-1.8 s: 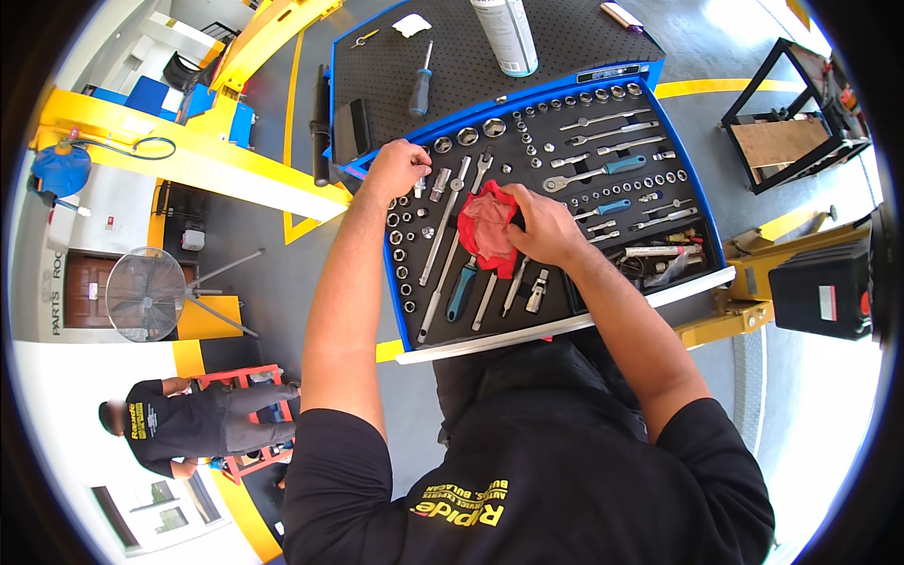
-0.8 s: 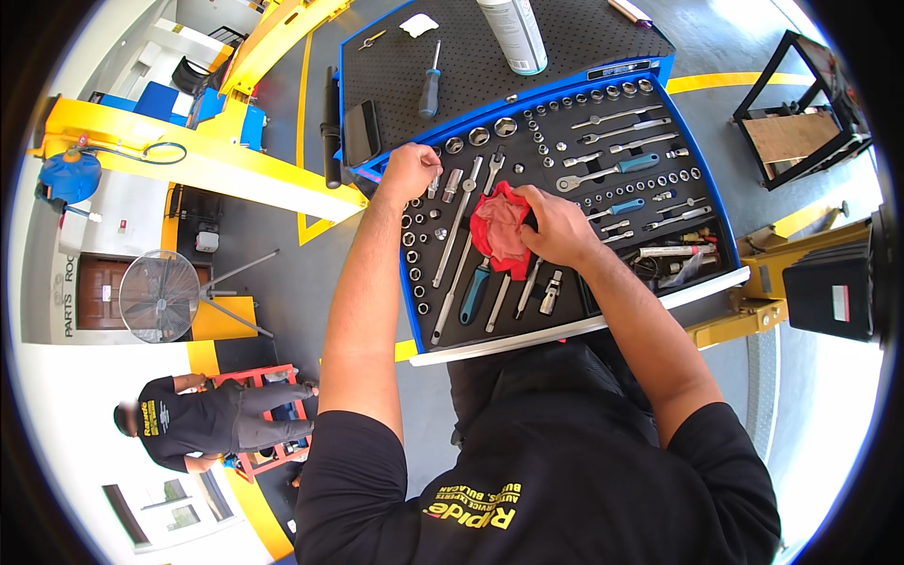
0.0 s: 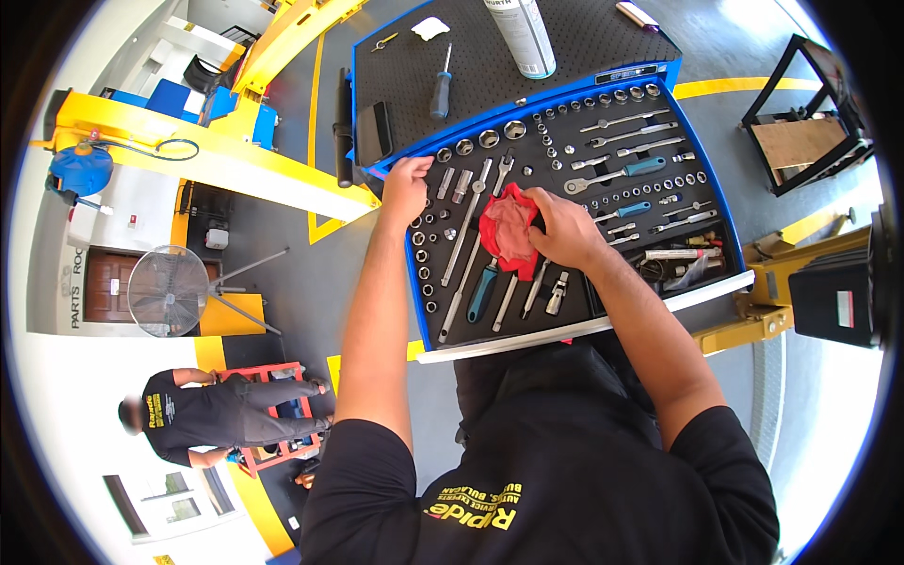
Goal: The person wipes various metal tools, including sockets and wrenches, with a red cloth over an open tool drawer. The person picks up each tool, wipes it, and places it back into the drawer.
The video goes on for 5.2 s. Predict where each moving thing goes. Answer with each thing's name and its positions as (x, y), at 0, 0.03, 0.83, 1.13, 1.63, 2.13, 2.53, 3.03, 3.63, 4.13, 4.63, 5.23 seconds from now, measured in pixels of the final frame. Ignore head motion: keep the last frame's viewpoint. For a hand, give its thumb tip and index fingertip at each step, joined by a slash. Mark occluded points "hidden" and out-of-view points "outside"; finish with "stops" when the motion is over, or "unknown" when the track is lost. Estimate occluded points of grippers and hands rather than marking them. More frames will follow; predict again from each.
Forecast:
red cloth: (510, 230) (510, 231) (505, 229) (505, 230) (504, 210) (522, 211) (529, 227) (525, 216) (512, 242) (518, 243) (507, 256) (531, 315)
wide chrome deep socket: (462, 185) (462, 185) hidden hidden (452, 194) (504, 212) (525, 204) hidden hidden hidden hidden hidden
left hand: (418, 176)/(431, 163) (413, 178)/(426, 163) (470, 178)/(466, 164) (462, 178)/(455, 167) (435, 186)/(418, 170) (484, 199)/(465, 180) (443, 192)/(446, 182) (501, 203)/(514, 187) (488, 204)/(490, 203) (513, 214)/(502, 201) (491, 245)/(489, 234) (512, 332)/(500, 320)
right hand: (535, 227)/(528, 194) (536, 228)/(528, 195) (535, 229)/(523, 194) (530, 231)/(520, 195) (522, 207)/(512, 207) (538, 199)/(501, 185) (553, 193)/(517, 196) (528, 210)/(512, 191) (532, 233)/(541, 227) (509, 270)/(522, 232) (512, 276)/(514, 248) (522, 331)/(518, 315)

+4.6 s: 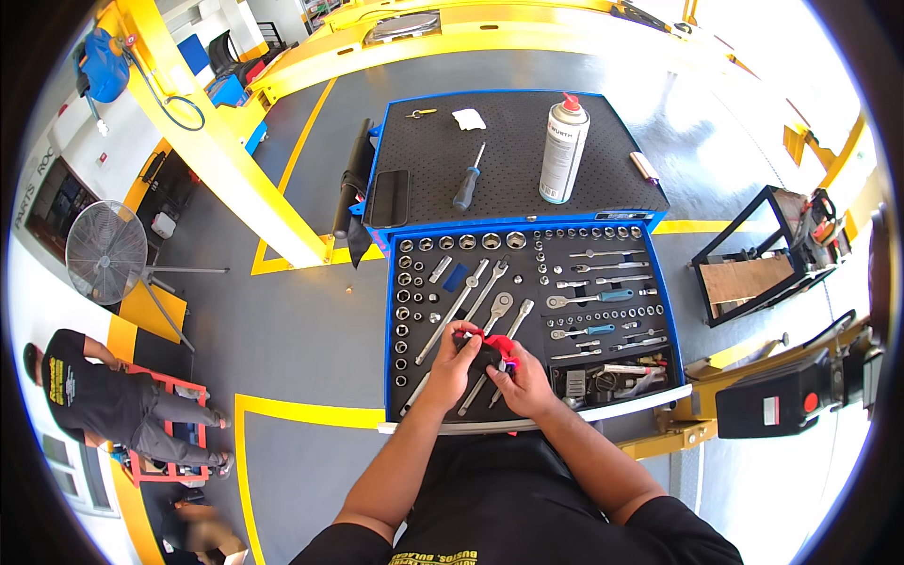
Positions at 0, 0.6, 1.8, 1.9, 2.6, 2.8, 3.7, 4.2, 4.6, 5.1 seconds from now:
red cloth: (487, 352) (515, 406) (514, 431) (513, 435) (516, 425) (518, 421) (525, 433) (513, 430) (512, 424) (528, 412)
wide chrome deep socket: hidden hidden hidden hidden hidden (504, 419) (498, 424) (495, 426) (501, 418) (501, 401)
left hand: (476, 339)/(475, 329) (497, 418)/(489, 406) (496, 423)/(476, 430) (492, 420)/(472, 428) (494, 396)/(483, 406) (488, 434)/(487, 395) (516, 457)/(511, 422) (504, 447)/(488, 402) (495, 432)/(483, 392) (490, 412)/(486, 378)
right hand: (489, 371)/(495, 346) (501, 418)/(499, 405) (500, 452)/(510, 429) (495, 460)/(508, 428) (512, 448)/(515, 408) (509, 442)/(521, 406) (511, 456)/(517, 417) (515, 450)/(522, 390) (517, 451)/(524, 378) (568, 384)/(537, 371)

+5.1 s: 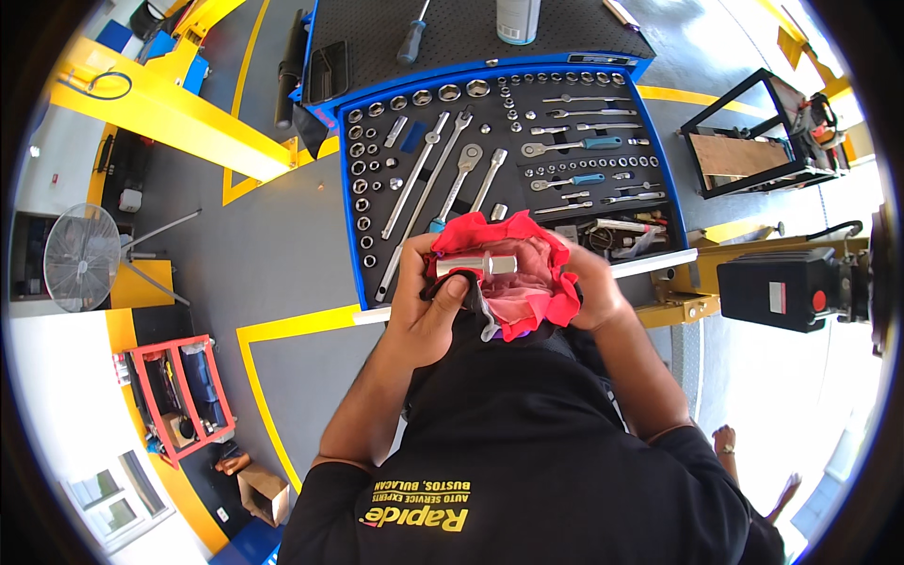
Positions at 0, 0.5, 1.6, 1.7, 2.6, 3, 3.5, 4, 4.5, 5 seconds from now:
red cloth: (511, 277) (513, 283) (523, 304) (517, 289) (521, 290) (505, 287) (500, 280) (506, 284) (487, 286) (509, 275)
wide chrome deep socket: (477, 266) (495, 259) hidden hidden (510, 268) (498, 268) (499, 244) (490, 244) (483, 255) (520, 241)
left hand: (461, 280)/(452, 239) (464, 256)/(464, 244) (524, 272)/(498, 270) (499, 242)/(486, 248) (494, 290)/(488, 266) (495, 291)/(482, 263) (444, 263)/(444, 244) (472, 285)/(468, 265) (444, 259)/(452, 246) (452, 246)/(462, 238)
right hand: (556, 239)/(517, 228) (571, 235)/(504, 220) (528, 237)/(516, 237) (527, 249)/(529, 239) (528, 235)/(509, 236) (523, 255)/(513, 242) (531, 235)/(488, 239) (523, 232)/(489, 242) (498, 252)/(482, 234) (542, 242)/(513, 222)

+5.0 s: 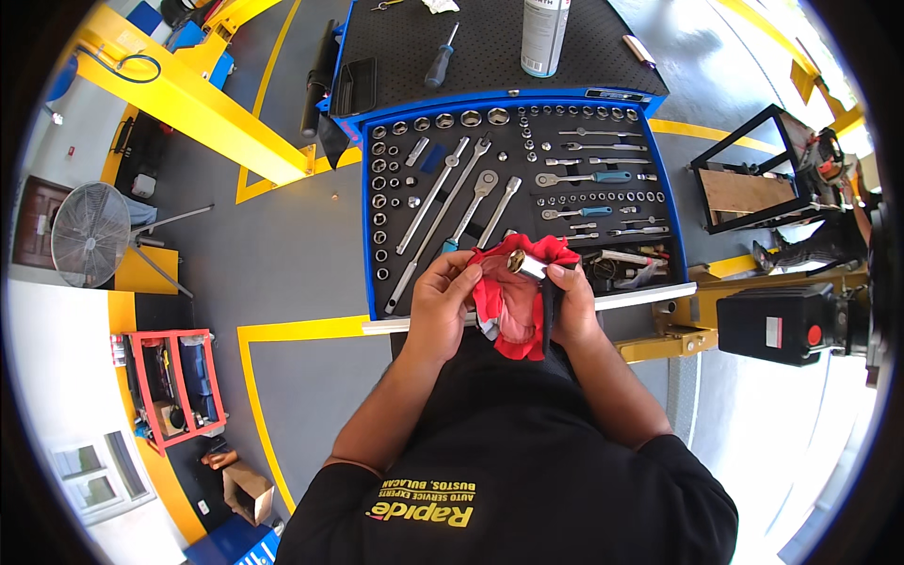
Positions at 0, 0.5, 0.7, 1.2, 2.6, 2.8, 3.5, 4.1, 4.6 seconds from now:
red cloth: (516, 297) (520, 306) (533, 311) (498, 309) (512, 297) (499, 294) stops
wide chrome deep socket: (528, 266) (523, 273) (521, 275) (496, 280) (497, 283) hidden hidden hidden hidden
left hand: (465, 265)/(474, 258) (500, 306)/(501, 266) (511, 311)/(509, 265) (492, 301)/(486, 280) (497, 306)/(481, 289) (489, 288)/(476, 275) (491, 290)/(474, 281) (495, 300)/(480, 284) (491, 288)/(479, 277)
right hand: (549, 268)/(524, 247) (542, 270)/(519, 254) (540, 264)/(518, 255) (504, 301)/(495, 263) (537, 267)/(517, 238) (510, 295)/(517, 256) (510, 296)/(514, 265) (507, 311)/(520, 273) (511, 295)/(518, 269)

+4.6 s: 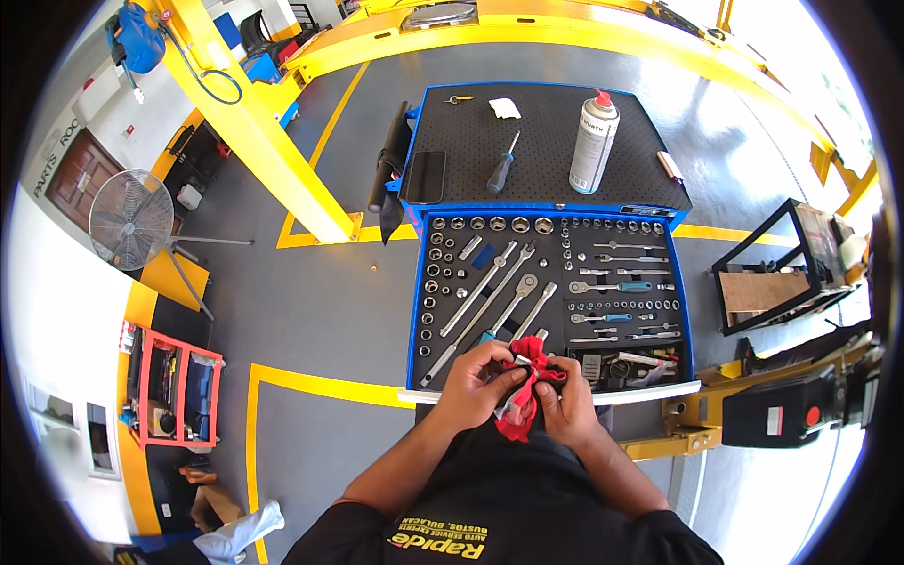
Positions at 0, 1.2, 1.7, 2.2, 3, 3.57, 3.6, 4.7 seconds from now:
red cloth: (527, 386) (528, 392) (531, 382) (535, 390) (564, 334) stops
wide chrome deep socket: hidden (529, 367) (527, 377) (534, 367) (477, 255) stops
left hand: (523, 376)/(514, 365) (493, 378)/(478, 340) (517, 390)/(526, 366) (518, 382)/(518, 357) (476, 241)/(479, 232) (491, 250)/(492, 241) (491, 251)/(491, 240) (497, 245)/(488, 242)
right hand: (538, 384)/(547, 363) (560, 360)/(540, 351) (543, 354)/(537, 350) (556, 360)/(547, 344) (574, 320)/(578, 310) stops

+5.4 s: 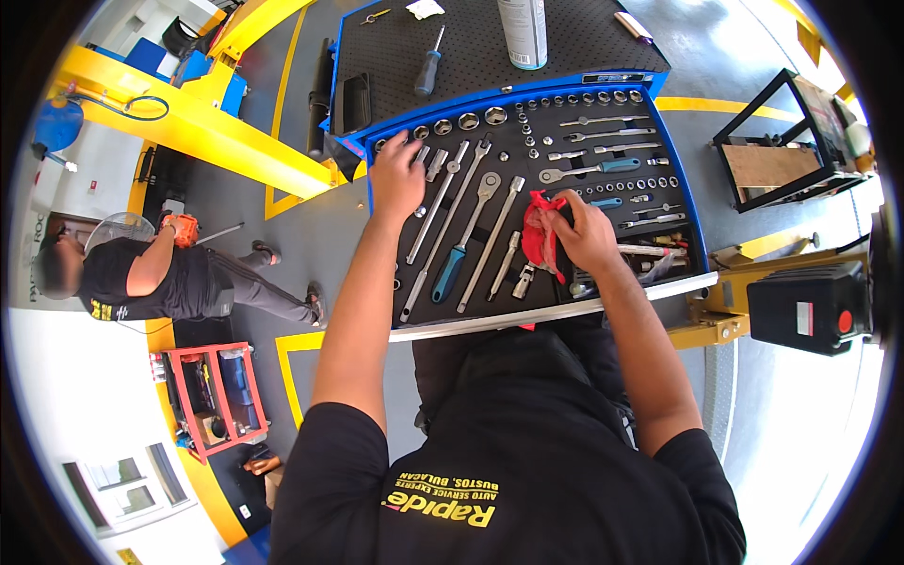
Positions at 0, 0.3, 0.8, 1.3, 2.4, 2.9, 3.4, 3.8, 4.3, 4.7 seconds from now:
red cloth: (542, 233) (545, 225) (622, 207) (585, 230) (594, 242) (594, 243) (594, 244) (598, 239) (577, 236) (534, 254)
short chrome extension bar: (504, 264) (504, 264) (504, 264) (504, 264) (504, 264) (504, 264) (504, 264) (512, 258) (535, 243) (504, 292)
left hand: (416, 162)/(417, 141) (409, 258)/(405, 247) (420, 255)/(418, 254) (433, 263)/(431, 260) (460, 300)/(455, 288) (499, 270)/(506, 252) (512, 249)/(521, 232) (515, 254)/(515, 236) (557, 231)/(555, 197) (483, 224)/(505, 224)
right hand: (548, 217)/(557, 202) (554, 233)/(557, 191) (644, 214)/(629, 186) (620, 198)/(581, 193) (606, 228)/(598, 213) (607, 229)/(601, 211) (607, 229)/(600, 206) (617, 225)/(601, 208) (620, 214)/(560, 196) (552, 222)/(521, 207)

